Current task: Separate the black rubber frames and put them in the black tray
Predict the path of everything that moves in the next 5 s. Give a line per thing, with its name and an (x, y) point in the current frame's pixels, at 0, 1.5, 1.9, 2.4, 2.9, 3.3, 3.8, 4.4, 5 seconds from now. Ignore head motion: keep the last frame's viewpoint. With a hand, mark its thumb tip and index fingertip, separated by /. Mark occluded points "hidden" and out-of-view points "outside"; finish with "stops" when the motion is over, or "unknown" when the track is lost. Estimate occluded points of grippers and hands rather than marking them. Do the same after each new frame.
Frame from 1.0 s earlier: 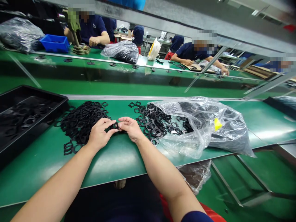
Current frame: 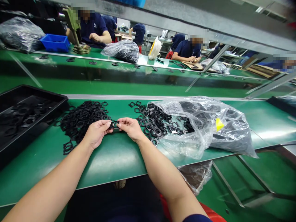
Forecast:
left hand: (112, 123)/(111, 122) (114, 124)/(113, 120) (114, 124)/(117, 125) (114, 125)/(118, 126) (115, 127)/(118, 127) (116, 128)/(118, 124) (114, 127)/(116, 122) (113, 126)/(116, 122) (114, 126)/(118, 128)

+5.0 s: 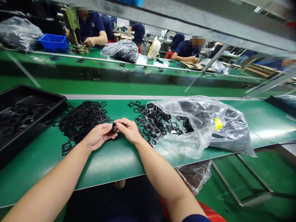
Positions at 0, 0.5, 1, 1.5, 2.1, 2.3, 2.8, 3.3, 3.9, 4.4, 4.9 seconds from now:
black rubber frame: (114, 128) (114, 123) (114, 123) (115, 125) (115, 123) (115, 124) (115, 124) (115, 124) (114, 123) (113, 121) (113, 125)
left hand: (114, 126)/(117, 128) (112, 125)/(116, 124) (115, 127)/(116, 122) (115, 128)/(117, 124) (115, 127)/(114, 122) (115, 128)/(114, 123) (116, 128)/(114, 124) (116, 129)/(115, 125) (114, 126)/(114, 125) (111, 123)/(107, 117) (113, 125)/(110, 119)
right hand: (117, 124)/(114, 123) (117, 122)/(116, 121) (118, 123)/(117, 124) (118, 123)/(118, 121) (118, 123)/(116, 123) (118, 123)/(116, 124) (118, 124)/(115, 124) (117, 124)/(117, 125) (120, 120)/(119, 118) (116, 124)/(118, 118) (116, 126)/(116, 125)

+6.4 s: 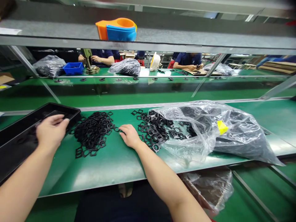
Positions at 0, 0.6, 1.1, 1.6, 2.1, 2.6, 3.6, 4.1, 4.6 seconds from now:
glossy black ring frame: hidden (129, 133) (126, 135) (125, 134) (124, 134) (122, 134) (124, 128) (121, 129) (121, 130)
right hand: (120, 133)/(118, 129) (131, 129)/(128, 125) (127, 132)/(128, 133) (121, 135)/(125, 132) (124, 130)/(122, 130) (120, 132)/(119, 131) (124, 125)/(126, 126) (121, 129)/(124, 127) (121, 129)/(123, 126)

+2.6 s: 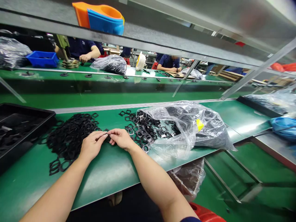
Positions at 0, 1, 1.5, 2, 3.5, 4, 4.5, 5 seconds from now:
glossy black ring frame: (110, 138) (112, 131) (108, 133) (108, 133) (108, 132) (107, 134) stops
right hand: (108, 135)/(107, 135) (112, 128)/(114, 128) (109, 133)/(111, 130) (109, 133)/(111, 129) (110, 132)/(111, 129) (110, 133)/(111, 130) stops

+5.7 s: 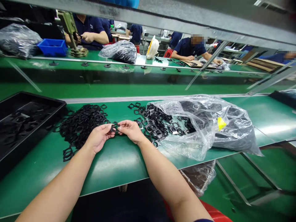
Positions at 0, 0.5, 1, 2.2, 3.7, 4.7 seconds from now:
left hand: (113, 126)/(115, 126) (115, 126)/(116, 125) (115, 127)/(118, 128) (117, 129)/(120, 129) (115, 129)/(119, 127) (115, 128)/(115, 125)

